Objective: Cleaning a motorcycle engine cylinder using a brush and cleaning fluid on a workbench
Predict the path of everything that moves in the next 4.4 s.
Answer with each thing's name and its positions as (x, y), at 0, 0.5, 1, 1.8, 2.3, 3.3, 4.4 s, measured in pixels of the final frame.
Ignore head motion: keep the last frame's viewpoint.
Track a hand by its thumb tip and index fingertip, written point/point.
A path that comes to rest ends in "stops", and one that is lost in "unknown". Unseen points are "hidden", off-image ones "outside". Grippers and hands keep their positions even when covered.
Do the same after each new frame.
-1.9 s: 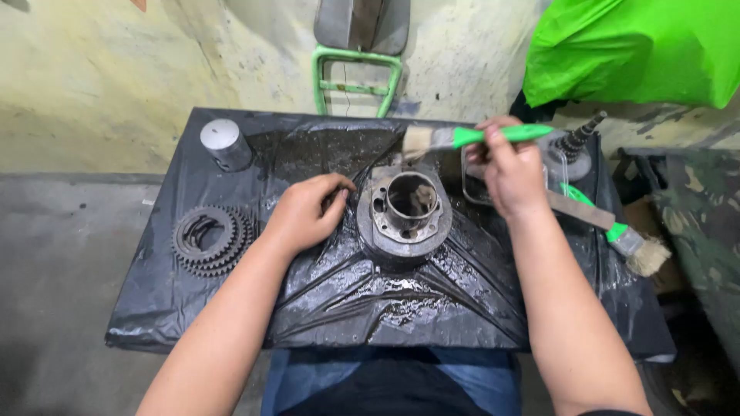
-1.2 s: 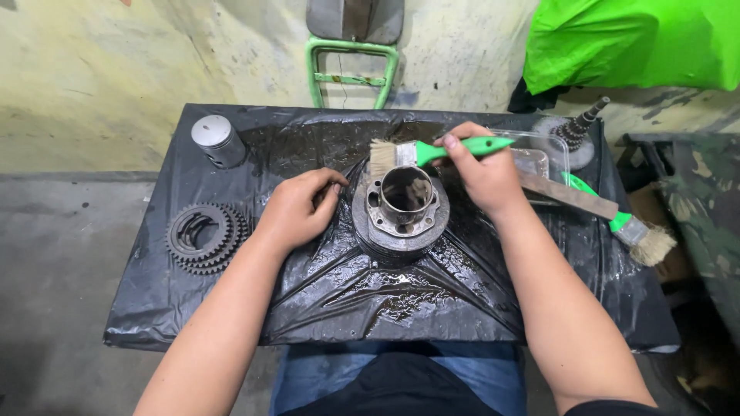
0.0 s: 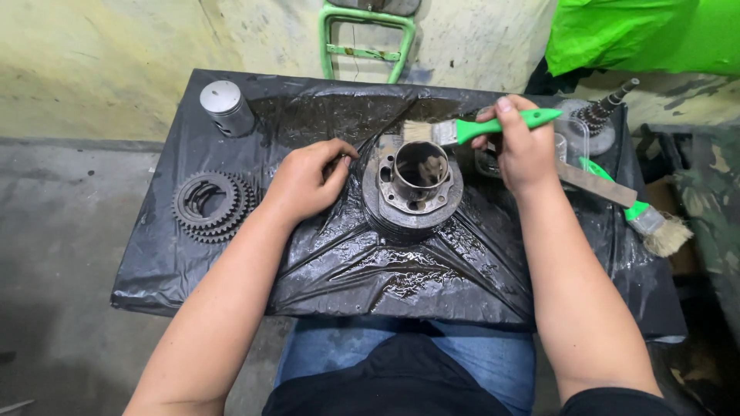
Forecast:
green-handled paintbrush: (475, 128) (468, 113) (469, 113) (474, 124) (476, 125) (501, 132) (482, 127)
left hand: (347, 162)/(355, 154) (345, 162)/(356, 137) (346, 160)/(355, 136) (351, 164)/(361, 156) stops
right hand: (501, 99)/(485, 117) (487, 105)/(471, 105) (487, 103)/(472, 102) (504, 103)/(483, 111) (502, 104)/(479, 115) (529, 96)/(506, 123) (509, 98)/(490, 122)

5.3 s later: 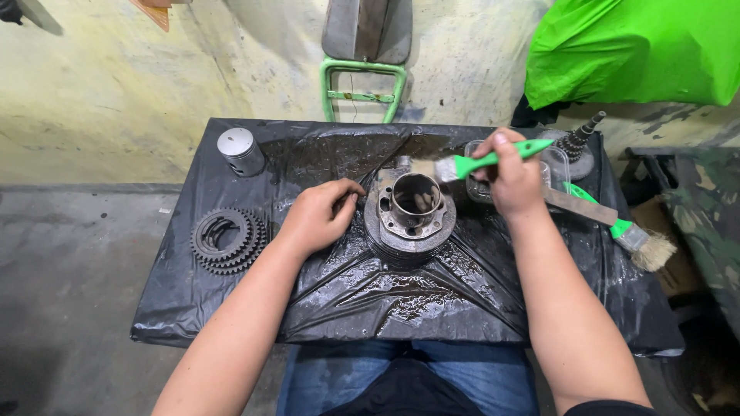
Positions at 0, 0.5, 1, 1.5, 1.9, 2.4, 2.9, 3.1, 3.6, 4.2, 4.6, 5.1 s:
green-handled paintbrush: (478, 163) (496, 164) (501, 166) (496, 164) (499, 168) (481, 158) (469, 161) (475, 164) (426, 145) (362, 205) (353, 213) (349, 205)
left hand: (354, 198)/(363, 191) (353, 198)/(361, 191) (352, 196)/(361, 189) (352, 196)/(360, 189) (351, 197)/(360, 191) (352, 196)/(360, 191) (351, 196)/(360, 189) (351, 195)/(360, 188) (326, 179)/(336, 167) (327, 180)/(338, 176) (325, 179)/(336, 173) (329, 184)/(335, 177)
right hand: (498, 134)/(481, 155) (517, 129)/(497, 155) (522, 126)/(501, 158) (517, 129)/(494, 157) (521, 125)/(497, 161) (506, 128)/(485, 149) (489, 136)/(476, 156) (493, 135)/(475, 157) (427, 112)/(419, 138) (332, 186)/(366, 200) (317, 200)/(358, 206) (320, 196)/(355, 196)

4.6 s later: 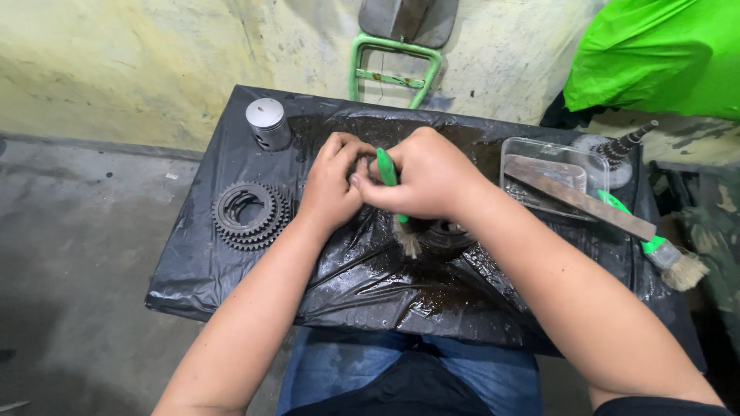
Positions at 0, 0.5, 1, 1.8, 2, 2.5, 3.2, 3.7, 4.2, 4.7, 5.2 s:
green-handled paintbrush: (395, 200) (390, 191) (432, 226) (557, 208) (549, 232) (555, 212) (551, 205) (542, 179) (540, 172) (528, 146) (451, 130)
left hand: (361, 161)/(373, 156) (364, 166)/(371, 160) (369, 166)/(381, 164) (380, 172)/(390, 172) (381, 174)/(391, 172) (381, 174)/(392, 173) (382, 177)/(393, 174) (383, 177)/(390, 157) (387, 180)/(395, 174) (386, 179)/(395, 177) (374, 169)/(384, 159)
right hand: (359, 183)/(401, 194) (360, 179)/(396, 183) (401, 213)/(438, 231) (565, 174)/(546, 206) (554, 196)/(539, 232) (565, 183)/(545, 216) (564, 176)/(539, 209) (551, 144)/(528, 178) (549, 140)/(524, 168) (549, 99)/(517, 137) (449, 91)/(437, 129)

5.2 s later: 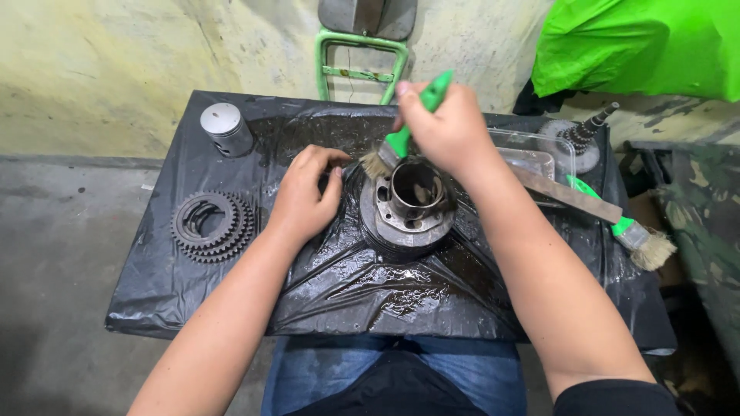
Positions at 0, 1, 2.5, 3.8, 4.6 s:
green-handled paintbrush: (407, 127) (366, 152) (425, 207) (458, 141) (480, 142)
left hand: (336, 171)/(346, 160) (331, 167)/(340, 155) (330, 167)/(341, 159) (351, 134)/(361, 111) (337, 151)/(357, 140)
right hand: (400, 87)/(394, 127) (334, 129)/(363, 153) (405, 189)/(409, 204) (471, 124)/(454, 132) (504, 111)/(482, 131)

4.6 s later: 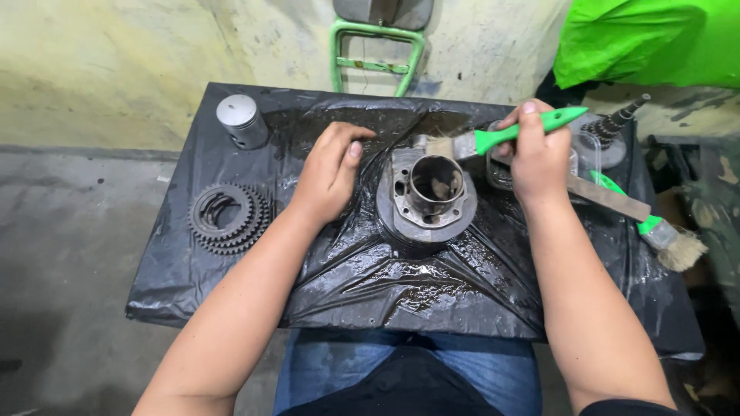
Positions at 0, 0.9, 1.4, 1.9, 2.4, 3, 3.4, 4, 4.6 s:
green-handled paintbrush: (499, 136) (514, 140) (507, 138) (526, 139) (520, 154) (523, 162) (519, 163) (516, 157) (505, 145)
left hand: (353, 144)/(373, 134) (368, 155)/(375, 140) (368, 154)/(375, 142) (371, 155)/(377, 148) (371, 156)/(378, 152) stops
right hand: (527, 104)/(502, 125) (540, 105)/(516, 131) (540, 106)/(511, 131) (566, 113)/(530, 135) (548, 126)/(515, 148) (542, 150)/(512, 166) (538, 146)/(507, 163) (539, 128)/(514, 157) (529, 117)/(503, 143)

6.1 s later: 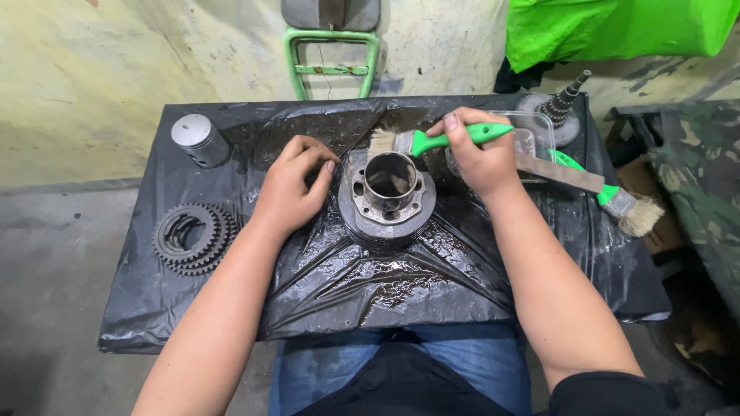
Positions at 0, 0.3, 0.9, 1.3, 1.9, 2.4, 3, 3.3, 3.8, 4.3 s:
green-handled paintbrush: (437, 141) (481, 138) (479, 135) (474, 138) (479, 132) (466, 131) (463, 118) (426, 133) (436, 132) (438, 135)
right hand: (448, 113)/(435, 135) (505, 97)/(478, 131) (503, 92)/(479, 126) (490, 97)/(472, 128) (508, 87)/(480, 122) (494, 92)/(466, 123) (495, 91)/(480, 101) (437, 104)/(424, 122) (450, 101)/(441, 117) (456, 102)/(442, 124)

